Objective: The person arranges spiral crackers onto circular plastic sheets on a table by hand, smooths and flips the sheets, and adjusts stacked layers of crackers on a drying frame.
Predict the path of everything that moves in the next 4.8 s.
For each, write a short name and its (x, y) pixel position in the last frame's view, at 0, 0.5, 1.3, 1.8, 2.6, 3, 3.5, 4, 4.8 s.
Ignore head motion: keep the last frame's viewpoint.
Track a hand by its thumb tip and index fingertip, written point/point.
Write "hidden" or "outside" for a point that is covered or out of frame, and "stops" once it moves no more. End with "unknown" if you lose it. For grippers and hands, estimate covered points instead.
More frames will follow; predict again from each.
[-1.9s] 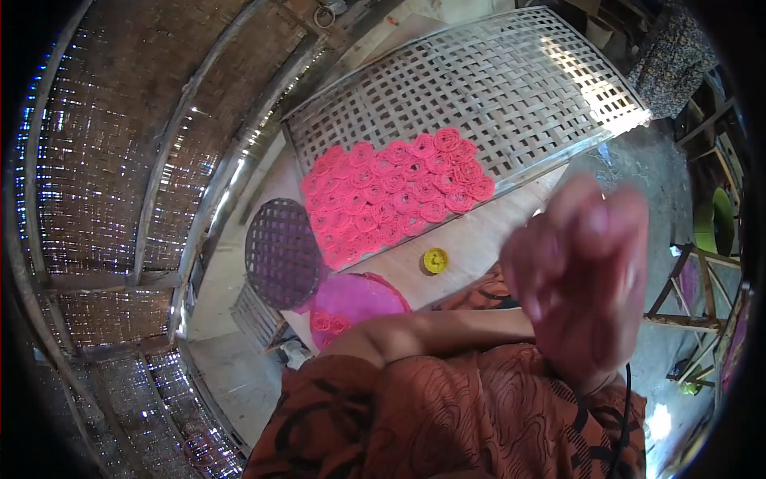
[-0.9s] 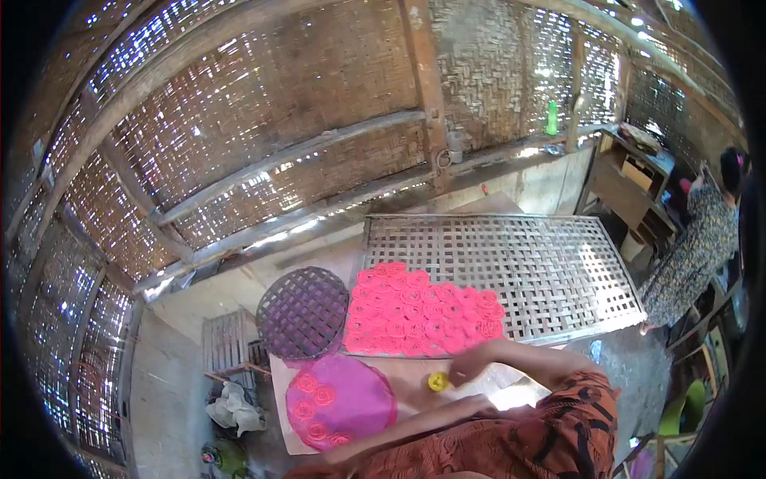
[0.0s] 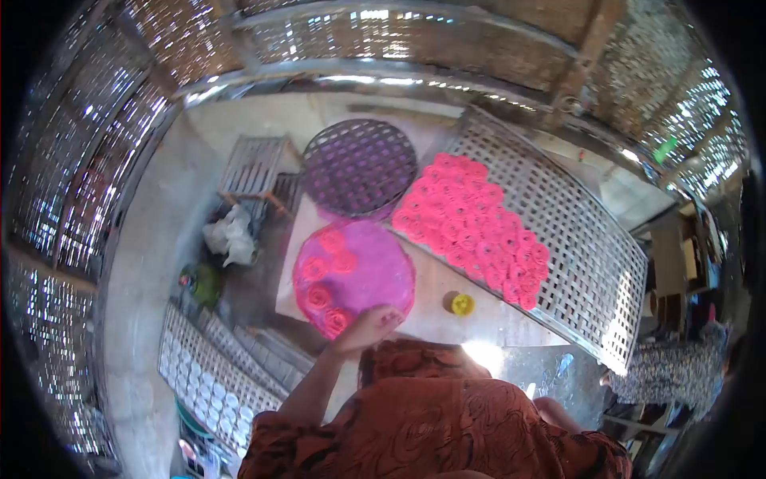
purple round plastic sheet: (356, 278) (354, 279) (352, 278) (461, 237) (460, 220) stops
pink round plastic sheet: hidden (370, 333) (356, 324) (489, 272) hidden hidden hidden hidden hidden
pink spiral cracker: (332, 242) (329, 240) (404, 209) (450, 191) (471, 172) (456, 151) stops
pink spiral cracker: (315, 268) (312, 268) (383, 231) (428, 207) (429, 211) (420, 184) (473, 140) (463, 142) (463, 142)
pink spiral cracker: (343, 261) (340, 262) (411, 232) (456, 213) (456, 214) (456, 214) (456, 214) (452, 216) (478, 155)
pink spiral cracker: (318, 296) (315, 297) (380, 259) (422, 233) (425, 234) (425, 234) (425, 234) (427, 235) (405, 202)
pink spiral cracker: (336, 321) (337, 321) (394, 291) (430, 269) stops
left hand: (395, 320)/(398, 319) (298, 298)/(294, 292) (309, 279)/(308, 280) (405, 226)/(403, 221) (429, 213)/(430, 207) (415, 171)/(417, 171) (437, 184)/(439, 182) (428, 231)/(425, 220) (402, 200)/(400, 196)
right hand: (517, 411)/(515, 407) (405, 266)/(409, 265) (397, 256)/(402, 252) (510, 240)/(515, 238) (475, 161)/(475, 163) (461, 144)/(460, 141) (476, 131)/(473, 130) (452, 210)/(456, 206) (479, 149)/(476, 146)

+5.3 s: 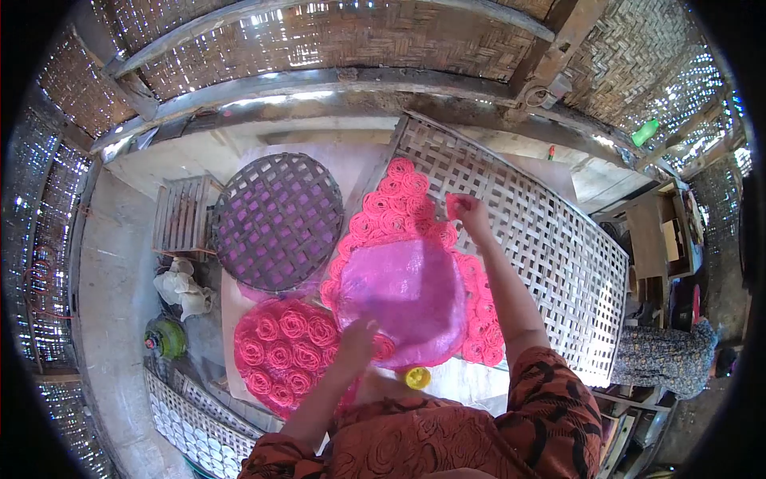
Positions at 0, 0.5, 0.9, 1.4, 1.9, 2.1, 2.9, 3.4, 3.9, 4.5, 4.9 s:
purple round plastic sheet: (401, 301) (401, 301) (402, 307) (402, 309) (406, 305) (406, 306) (397, 301) (391, 310) (351, 325) (300, 341) (254, 229)
pink spiral cracker: (382, 347) (382, 347) (373, 350) (421, 318) (473, 268) (471, 268) hidden hidden hidden hidden hidden
left hand: (382, 340)/(379, 325) (378, 347)/(375, 330) (344, 331)/(332, 317) (345, 316)/(335, 308) (346, 308)/(334, 300) (361, 305)/(350, 295) (405, 310)/(399, 299) (387, 298)/(388, 294) (302, 312)/(313, 298) (230, 321)/(231, 291) (169, 219)/(177, 195)
right hand: (454, 205)/(450, 201) (414, 303)/(410, 296) (381, 348)/(375, 337) (431, 313)/(430, 310) (472, 266)/(472, 257) (465, 284)/(468, 280) (440, 291)/(442, 284) (423, 298)/(424, 279) (429, 276)/(436, 265) (500, 251)/(508, 241) (485, 253)/(490, 237)

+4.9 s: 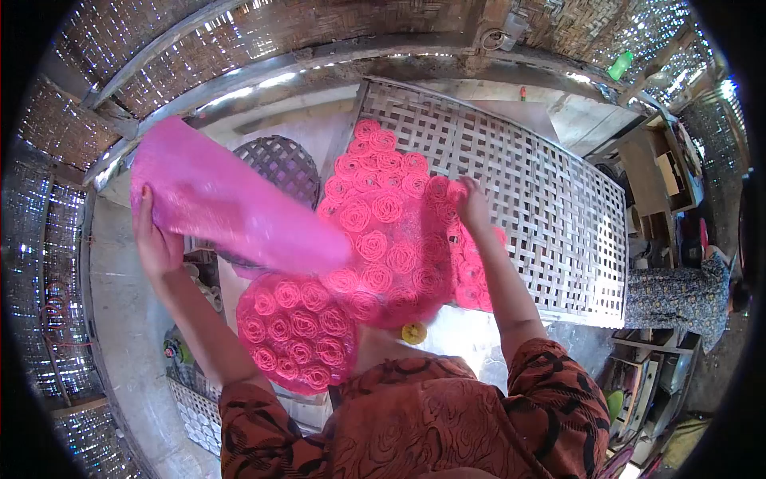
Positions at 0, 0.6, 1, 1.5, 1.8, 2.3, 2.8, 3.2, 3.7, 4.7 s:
purple round plastic sheet: (227, 201) (254, 199) stops
left hand: (148, 194)/(154, 178) (221, 241)/(212, 243) (360, 229)/(357, 220) (356, 217)/(356, 213) (307, 196)/(312, 193) (372, 184)/(376, 180) (354, 214)/(354, 206) (368, 258)/(369, 251) (398, 277)/(398, 268) (416, 206)/(419, 201)
right hand: (459, 193)/(461, 176) (381, 221)/(386, 208) (384, 217)/(387, 206) (392, 211)/(392, 203) (446, 159)/(443, 157) (436, 175)/(430, 166) (469, 165)/(467, 156) (426, 254)/(428, 240) (431, 243)/(431, 244) (445, 220)/(441, 204)

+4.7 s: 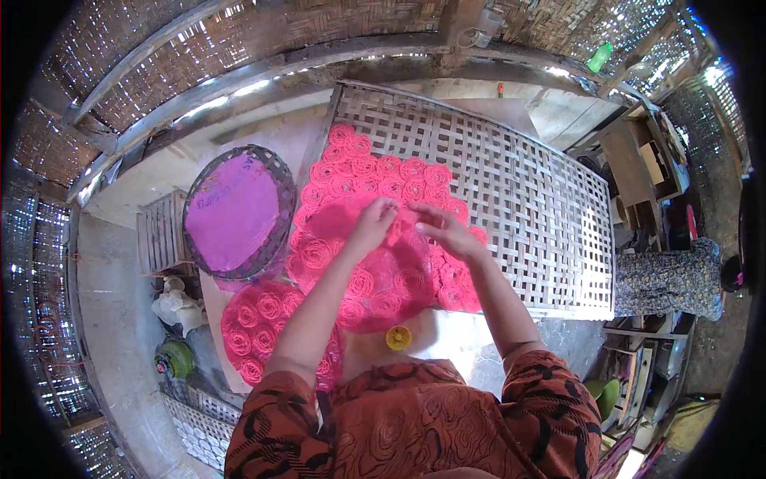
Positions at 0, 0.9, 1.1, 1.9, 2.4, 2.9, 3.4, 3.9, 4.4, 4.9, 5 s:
pink round plastic sheet: (363, 263) (363, 263) (363, 263) (363, 263) (363, 263) (363, 263) (363, 263) (368, 260) (365, 264) (379, 266) (388, 264)
left hand: (391, 211)/(394, 205) (306, 270)/(304, 260) (316, 273)/(313, 262) (312, 251)/(310, 248) (311, 217)/(311, 212) (322, 254)/(317, 242) (305, 296)/(298, 289) (338, 291)/(340, 289) (321, 309)/(318, 300) (368, 317)/(370, 310) (384, 319)/(386, 315)
right hand: (421, 224)/(416, 208) (409, 213)/(403, 202) (345, 257)/(345, 249) (482, 212)/(490, 200) (458, 222)/(459, 202) (489, 192)/(485, 188) (462, 210)/(458, 189) (348, 279)/(350, 276) (505, 291)/(513, 271) (433, 314)/(435, 303) (406, 320)/(406, 312)

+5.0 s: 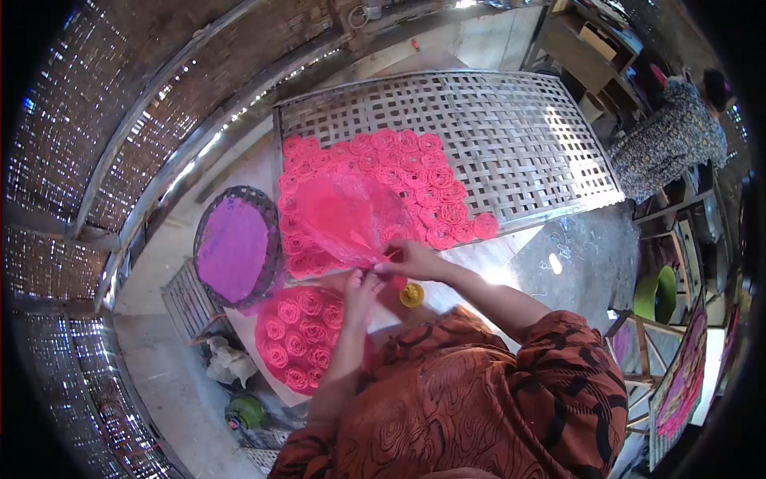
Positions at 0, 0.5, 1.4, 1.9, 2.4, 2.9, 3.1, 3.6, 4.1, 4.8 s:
pink round plastic sheet: (351, 220) (358, 226) (364, 225) (355, 239) (358, 232) (360, 229) (358, 232) (366, 211) (249, 190) (228, 236)
left hand: (370, 270)/(370, 266) (377, 268)/(376, 261) (362, 249)/(367, 241) (337, 270)/(347, 264) (373, 263)/(376, 255) (376, 259)/(375, 247) (375, 254)/(376, 247) (386, 220)/(394, 214) (242, 194)/(239, 187) (153, 262)/(144, 259)
right hand: (384, 261)/(386, 256) (414, 239)/(414, 226) (384, 230)/(386, 226) (480, 173)/(478, 168) (441, 201)/(442, 188) (468, 161)/(464, 163) (470, 154)/(471, 144) (411, 201)/(408, 201) (465, 126)/(460, 127) (443, 39)/(423, 3)

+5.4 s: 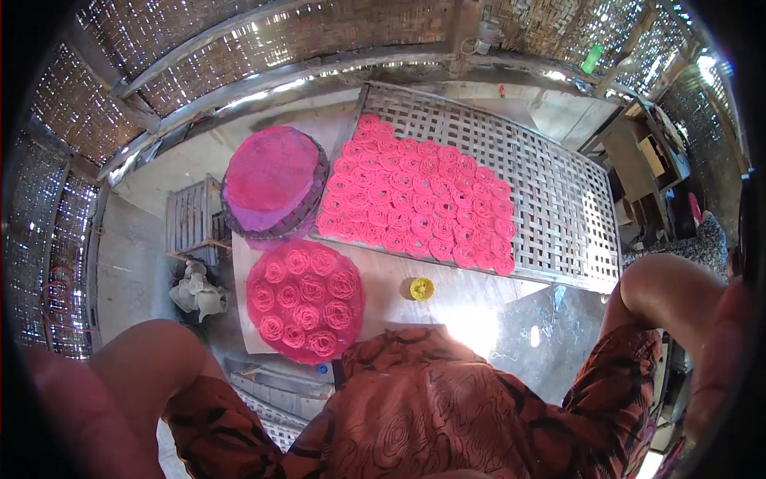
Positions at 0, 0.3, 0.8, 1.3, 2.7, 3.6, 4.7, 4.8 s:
pink round plastic sheet: (305, 301) (305, 301) (305, 301) (305, 301) (305, 301) (300, 305) (460, 209) (460, 209)
left hand: outside/(125, 465) outside unknown
right hand: (692, 278)/(708, 236) (696, 319)/(716, 284) (690, 359)/(710, 326) (668, 355)/(683, 319) (612, 359)/(618, 310) (345, 278)/(345, 277) (496, 218)/(498, 211) (494, 220)/(494, 213)

